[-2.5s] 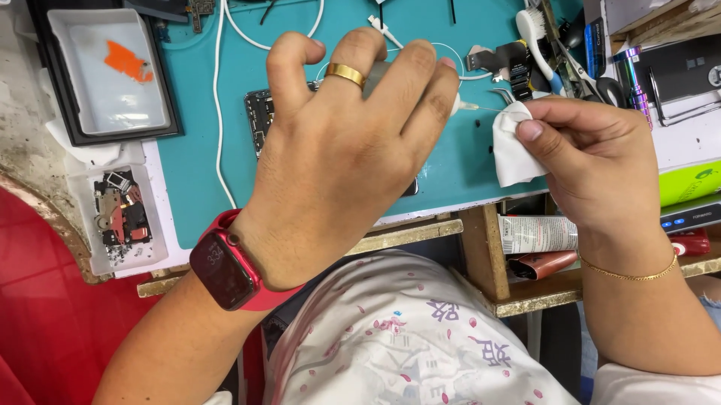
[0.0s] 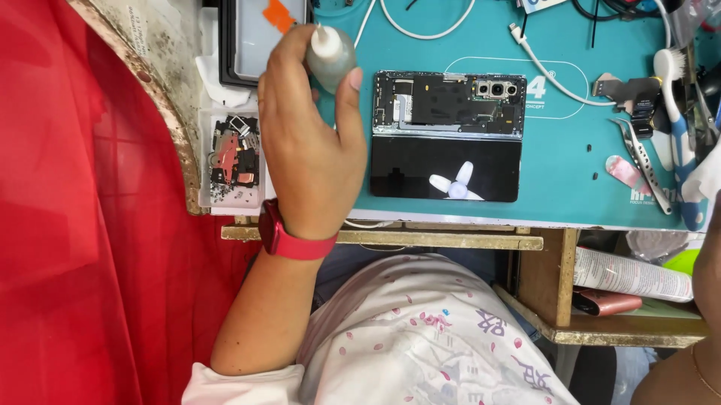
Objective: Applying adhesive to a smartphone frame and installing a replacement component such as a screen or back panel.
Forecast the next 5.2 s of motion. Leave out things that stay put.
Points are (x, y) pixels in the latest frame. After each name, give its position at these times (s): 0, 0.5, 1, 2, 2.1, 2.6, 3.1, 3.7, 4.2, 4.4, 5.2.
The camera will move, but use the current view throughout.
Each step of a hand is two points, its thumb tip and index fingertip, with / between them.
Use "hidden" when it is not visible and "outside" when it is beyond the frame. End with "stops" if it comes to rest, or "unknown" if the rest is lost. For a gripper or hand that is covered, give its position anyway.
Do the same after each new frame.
translucent squeeze bottle: (330, 58) (327, 23) (337, 27) stops
folded white wipe: (705, 178) hidden hidden outside stops
left hand: (348, 73)/(318, 38) (338, 26)/outside (331, 45)/outside (375, 198)/(376, 159) (375, 197)/(375, 159) (381, 197)/(378, 156) (385, 197)/(381, 158) (331, 200)/(344, 154) (352, 213)/(378, 180) (344, 212)/(366, 180) (342, 209)/(361, 183)

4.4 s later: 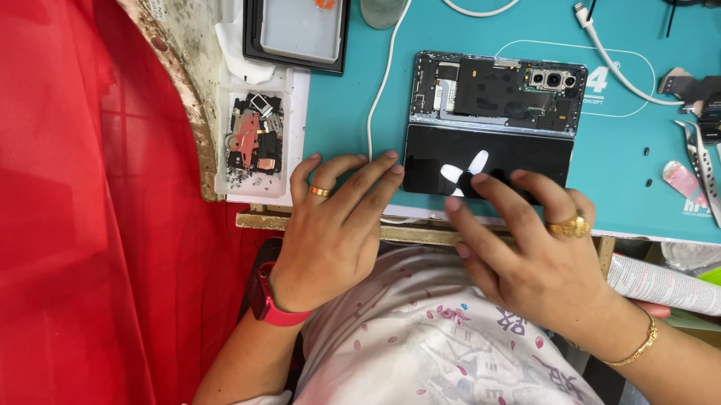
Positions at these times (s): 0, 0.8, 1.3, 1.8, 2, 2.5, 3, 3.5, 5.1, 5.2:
left hand: (375, 206)/(402, 173) (374, 204)/(397, 175) (444, 206)/(472, 156) (483, 215)/(525, 163) (482, 217)/(524, 166) (479, 215)/(521, 168) (489, 214)/(510, 167) (444, 198)/(451, 155) (445, 185)/(446, 137) (443, 187)/(443, 139)
right hand: (459, 240)/(451, 204) (433, 228)/(424, 188) (630, 195)/(616, 192) (606, 219)/(586, 230) (605, 227)/(590, 241) (611, 217)/(574, 198) outside outside outside unknown

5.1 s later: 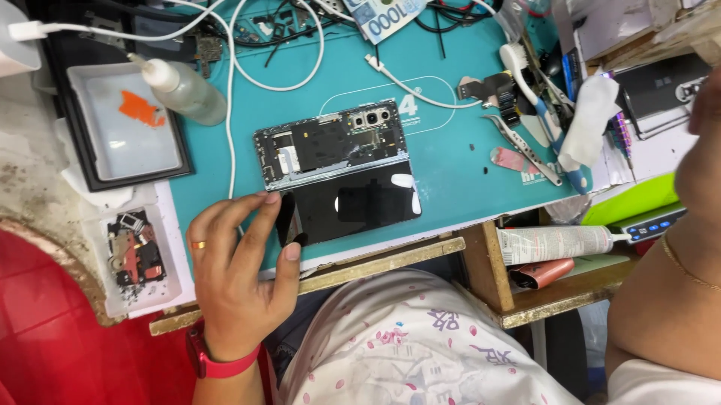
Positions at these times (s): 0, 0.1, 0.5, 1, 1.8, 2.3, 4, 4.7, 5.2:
crumpled white tissue: outside outside outside outside outside hidden (495, 33) stops
thin black adhesive frame: (658, 121) (658, 121) (658, 121) (658, 121) (658, 121) (658, 121) (668, 122) (536, 71) (424, 27)
left hand: (289, 243)/(278, 201) (289, 244)/(278, 203) (295, 242)/(283, 204) (320, 238)/(318, 207) (322, 243)/(310, 205) (321, 243)/(308, 207) (323, 243)/(309, 208) (317, 250)/(305, 213) (320, 250)/(309, 214)

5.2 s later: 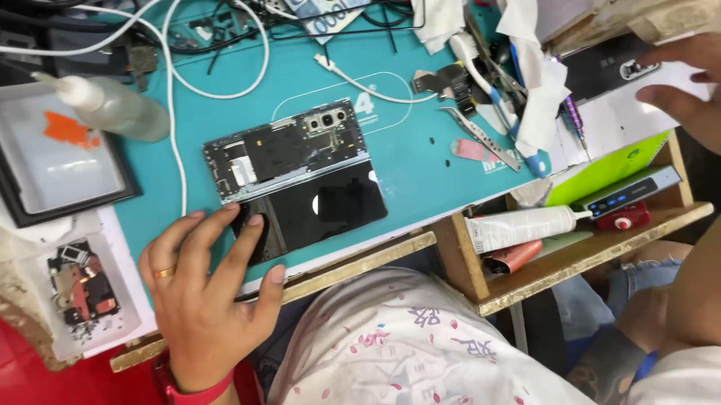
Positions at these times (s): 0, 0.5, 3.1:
black phone back panel: (608, 66) (620, 92) (474, 213)
left hand: (277, 261)/(263, 226) (282, 258)/(263, 224) (332, 305)/(319, 253)
right hand: (636, 83)/(640, 50) (634, 125)/(649, 86) (488, 247)/(491, 219)

